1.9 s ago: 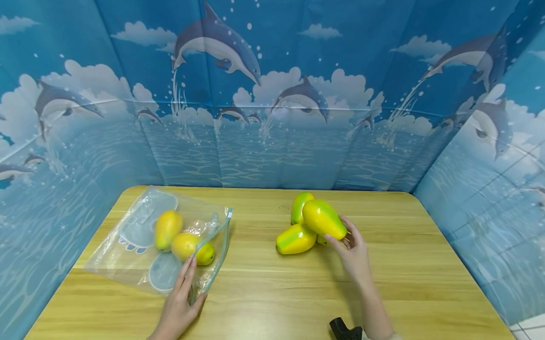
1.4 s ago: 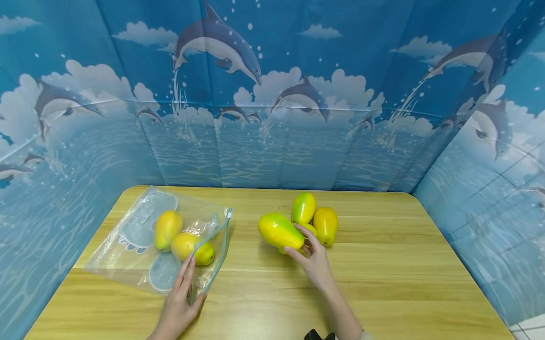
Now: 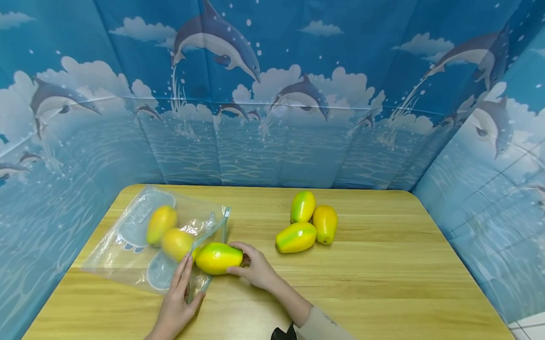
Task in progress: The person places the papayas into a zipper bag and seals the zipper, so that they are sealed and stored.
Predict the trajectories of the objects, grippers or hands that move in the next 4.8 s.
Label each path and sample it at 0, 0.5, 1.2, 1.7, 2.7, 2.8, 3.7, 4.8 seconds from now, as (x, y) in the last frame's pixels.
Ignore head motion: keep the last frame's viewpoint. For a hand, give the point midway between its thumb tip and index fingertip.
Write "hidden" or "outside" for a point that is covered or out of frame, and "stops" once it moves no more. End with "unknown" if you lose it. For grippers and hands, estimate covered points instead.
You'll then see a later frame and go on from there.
yellow-green papaya: (219, 258) (209, 259) (195, 260) (189, 260) (178, 257) stops
right hand: (236, 256) (224, 257) (214, 257) (213, 259) (204, 257) (204, 257) (246, 233) (333, 226)

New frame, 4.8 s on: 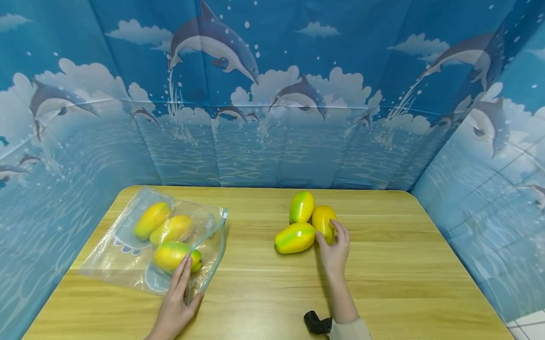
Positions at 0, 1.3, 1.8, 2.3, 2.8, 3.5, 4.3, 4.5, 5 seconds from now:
yellow papaya: (324, 224) (330, 223) (332, 220) (312, 213) (272, 227) (235, 252) (218, 259) (212, 262) (204, 264)
right hand: (332, 227) (343, 227) (347, 223) (327, 217) (290, 231) (252, 252) (234, 257) (229, 260) (220, 261)

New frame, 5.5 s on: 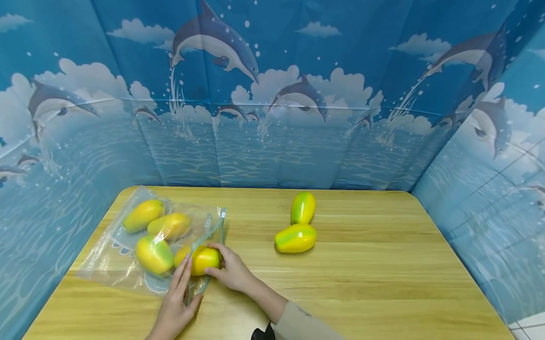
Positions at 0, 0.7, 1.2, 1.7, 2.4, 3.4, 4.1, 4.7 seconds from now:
yellow papaya: (198, 260) (192, 248) stops
right hand: (214, 257) (216, 251) (212, 248) (212, 248) (242, 234) (310, 229) (316, 236) (313, 237)

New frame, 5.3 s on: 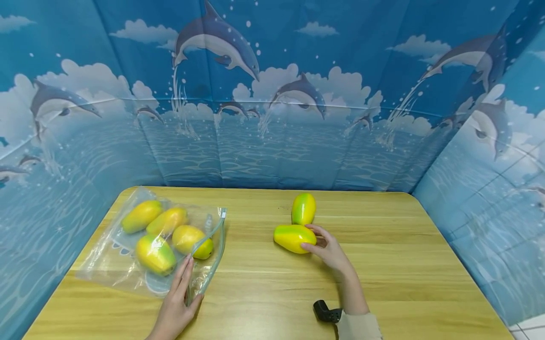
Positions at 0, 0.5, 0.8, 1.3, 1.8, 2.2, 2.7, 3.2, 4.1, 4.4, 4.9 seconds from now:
yellow-green papaya: (295, 239) (285, 238) (268, 241) (239, 250) (226, 255) (219, 258) (207, 263) (194, 265) (184, 266) (181, 266) (179, 266)
right hand: (313, 235) (302, 236) (286, 238) (257, 247) (243, 250) (236, 254) (222, 259) (212, 261) (210, 261) stops

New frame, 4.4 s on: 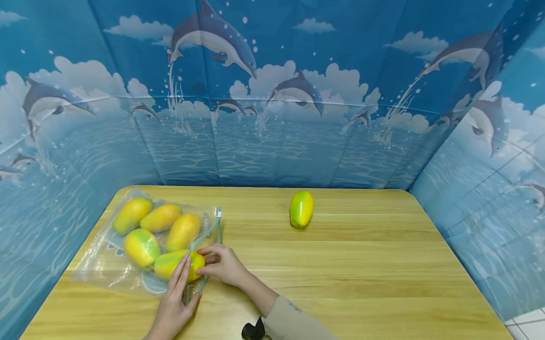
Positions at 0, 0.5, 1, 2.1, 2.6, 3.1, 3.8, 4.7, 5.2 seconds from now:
yellow-green papaya: (179, 265) (177, 265) (170, 266) stops
yellow-green papaya: (301, 209) (301, 209) (301, 209) (301, 208) (302, 209) (302, 208) (295, 206) (242, 242) (222, 258)
right hand: (205, 262) (204, 262) (198, 263) (300, 208) (310, 211) (311, 210) (308, 210) (260, 241) (239, 256)

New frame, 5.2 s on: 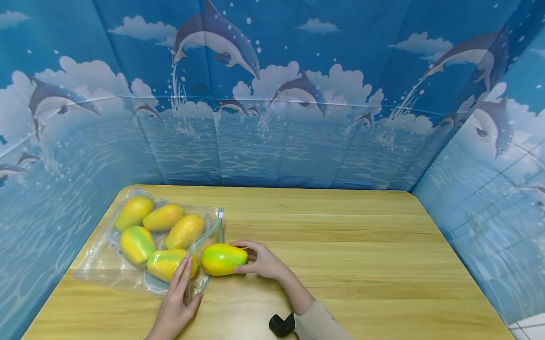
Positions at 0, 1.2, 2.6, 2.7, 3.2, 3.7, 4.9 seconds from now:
yellow-green papaya: (224, 259) (205, 259) (190, 257) (189, 257) (186, 256) (181, 258) (179, 260)
right hand: (241, 257) (221, 255) (212, 254) (212, 254) (210, 254) (205, 261) (233, 210)

